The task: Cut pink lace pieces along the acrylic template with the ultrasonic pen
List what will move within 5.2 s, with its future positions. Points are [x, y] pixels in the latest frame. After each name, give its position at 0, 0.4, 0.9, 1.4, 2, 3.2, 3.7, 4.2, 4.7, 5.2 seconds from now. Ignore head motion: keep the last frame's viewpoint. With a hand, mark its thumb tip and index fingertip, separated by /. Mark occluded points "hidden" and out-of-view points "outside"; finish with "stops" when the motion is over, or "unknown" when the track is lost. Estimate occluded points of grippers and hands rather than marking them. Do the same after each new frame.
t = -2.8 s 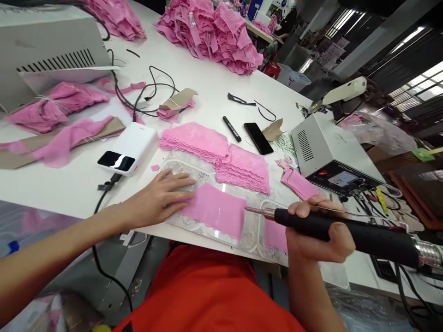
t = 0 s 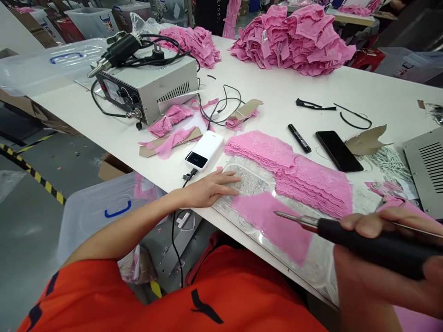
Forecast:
black ultrasonic pen: [388, 251] [357, 237] [345, 234] [328, 227] [322, 225] [425, 220] [398, 210] [423, 210] outside outside
left hand: [223, 190]/[238, 196] [222, 193]/[237, 202] [221, 193]/[236, 205] [221, 194]/[236, 204] [220, 194]/[235, 205] [236, 205]/[249, 208] [241, 211]/[254, 209] [241, 207]/[255, 209] [240, 207]/[259, 209] [291, 229]/[309, 229]
right hand: [432, 257]/[399, 226] [337, 231]/[320, 204] [318, 223]/[306, 199] [299, 217]/[289, 196] [292, 212]/[286, 199] [379, 197]/[374, 187] [357, 191]/[353, 181] [376, 189]/[371, 182] outside outside

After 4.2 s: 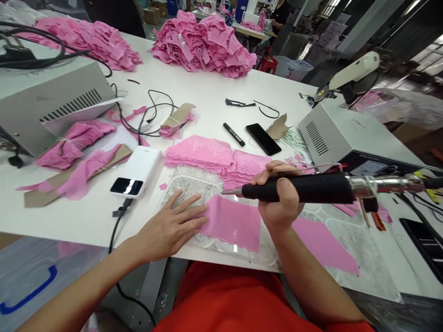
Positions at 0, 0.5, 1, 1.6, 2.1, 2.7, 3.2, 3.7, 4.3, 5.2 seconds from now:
black ultrasonic pen: [308, 188] [384, 218] [394, 223] [394, 221] [385, 220] [410, 230] [393, 228] [401, 239] [396, 240] [389, 250]
left hand: [194, 226]/[209, 221] [193, 227]/[212, 221] [245, 226]/[258, 218] [248, 227]/[259, 221] [248, 231]/[259, 222] [249, 244]/[259, 234] [254, 260]/[262, 248] [248, 263]/[261, 254] [253, 263]/[260, 253] [252, 265]/[258, 249]
right hand: [281, 179]/[278, 173] [348, 209]/[338, 198] [357, 212]/[348, 199] [358, 211]/[349, 195] [351, 210]/[343, 200] [371, 217]/[358, 204] [358, 217]/[346, 205] [378, 233]/[355, 217] [364, 233]/[347, 223] [370, 246]/[347, 228]

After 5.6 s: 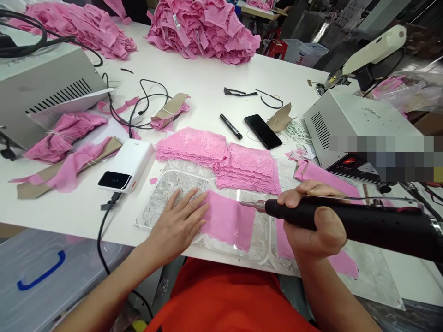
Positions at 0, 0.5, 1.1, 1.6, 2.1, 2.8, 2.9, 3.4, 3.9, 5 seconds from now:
black ultrasonic pen: [353, 223] [335, 220] [313, 205] [300, 198] [274, 194] [269, 193] [269, 193] [265, 194] [269, 191] [251, 202]
left hand: [201, 217]/[210, 207] [201, 219]/[209, 207] [196, 220]/[206, 209] [195, 221]/[203, 212] [182, 240]/[192, 225] [180, 240]/[188, 227] [180, 241]/[188, 228] [181, 240]/[188, 227] [181, 240]/[188, 227] [176, 246]/[184, 231]
right hand: [318, 207]/[310, 195] [305, 207]/[299, 196] [280, 192]/[276, 184] [270, 189]/[268, 184] [245, 185]/[244, 179] [242, 186]/[242, 178] [242, 186]/[241, 178] [239, 186]/[237, 179] [246, 184]/[243, 177] [223, 197]/[224, 188]

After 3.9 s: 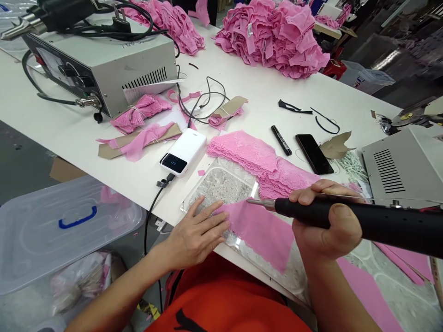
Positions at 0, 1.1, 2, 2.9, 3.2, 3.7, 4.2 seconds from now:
black ultrasonic pen: [367, 223] [351, 229] [440, 263] outside outside outside outside
left hand: [222, 235]/[231, 225] [216, 239]/[227, 228] [210, 232]/[224, 226] [324, 286]/[334, 273] [322, 287]/[331, 272] [320, 287]/[330, 272] [335, 282]/[340, 267]
right hand: [332, 206]/[323, 196] [308, 211]/[304, 202] [374, 234]/[358, 216] outside outside outside outside

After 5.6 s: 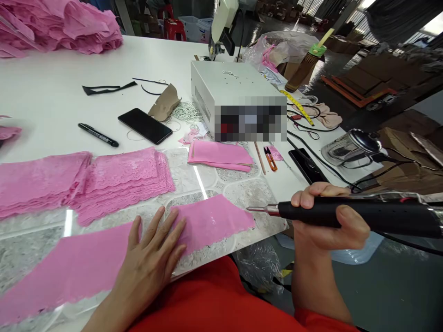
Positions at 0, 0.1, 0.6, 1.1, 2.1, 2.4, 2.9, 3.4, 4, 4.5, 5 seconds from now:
black ultrasonic pen: [367, 216] [373, 220] [371, 224] [366, 223] [347, 212] [335, 206] [329, 201] [314, 197] [302, 192] [292, 192] [284, 190]
right hand: [339, 208]/[324, 198] [348, 215]/[332, 203] [343, 217]/[328, 205] [340, 216]/[327, 205] [314, 209]/[303, 197] [300, 202]/[291, 190] [289, 198]/[284, 188] [283, 199]/[274, 188] [258, 196]/[253, 187] [245, 200]/[239, 189] [231, 198]/[227, 192]

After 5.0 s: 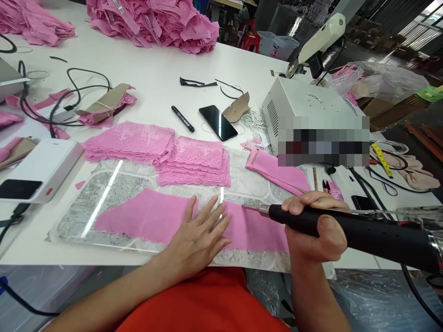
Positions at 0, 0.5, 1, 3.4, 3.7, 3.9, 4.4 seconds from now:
black ultrasonic pen: [356, 232] [340, 234] [334, 227] [325, 237] stops
pink lace piece: [258, 230] [258, 230] [258, 230] [248, 239] [186, 218] [174, 216] [166, 221]
left hand: [229, 237]/[231, 217] [219, 263]/[225, 249] [223, 271]/[226, 250] [267, 220]/[267, 220] [149, 209]/[149, 213] [118, 223]/[121, 226] [107, 225]/[112, 220]
right hand: [316, 216]/[313, 208] [312, 225]/[302, 213] [296, 219]/[290, 210] unknown

